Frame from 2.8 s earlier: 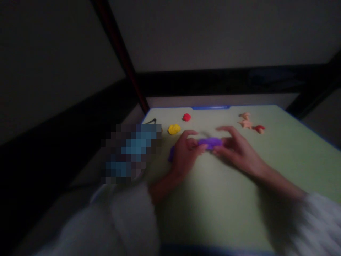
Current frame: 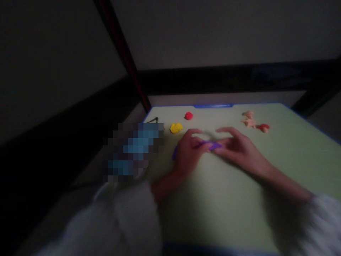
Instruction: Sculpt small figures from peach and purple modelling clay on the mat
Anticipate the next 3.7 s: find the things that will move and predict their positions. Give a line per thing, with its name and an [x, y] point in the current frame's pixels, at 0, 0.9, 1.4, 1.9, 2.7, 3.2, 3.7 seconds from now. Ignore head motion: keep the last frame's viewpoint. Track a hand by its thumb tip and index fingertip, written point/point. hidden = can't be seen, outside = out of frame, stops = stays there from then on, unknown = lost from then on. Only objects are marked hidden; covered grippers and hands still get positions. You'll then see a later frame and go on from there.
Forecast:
purple clay strip: [213, 146] [214, 148] [211, 147] [213, 148] [216, 150] stops
left hand: [211, 145]/[203, 135] [210, 145]/[207, 140] [213, 149]/[211, 147] [212, 145]/[213, 151] [214, 148]/[209, 159] [219, 151]/[211, 161] [216, 147]/[212, 158]
right hand: [215, 150]/[216, 134] [219, 144]/[219, 135] [215, 149]/[214, 148] [217, 145]/[223, 158] [215, 155]/[215, 155] [216, 158]/[217, 161] [220, 147]/[225, 158]

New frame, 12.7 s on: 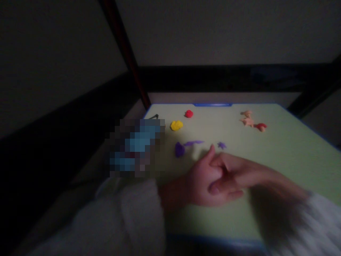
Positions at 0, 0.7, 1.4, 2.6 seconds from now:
small round piece of purple clay: [211, 180] [213, 185] [200, 152] [199, 154]
right hand: [213, 198]/[216, 194] [219, 198]/[219, 191] [208, 146]/[205, 139] [222, 134]/[223, 132]

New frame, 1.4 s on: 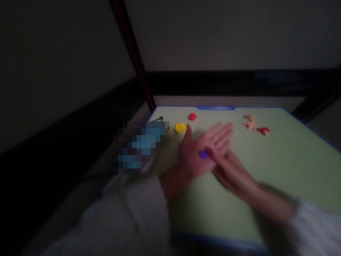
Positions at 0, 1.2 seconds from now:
right hand: [211, 148]/[207, 141] [224, 136]/[225, 134]

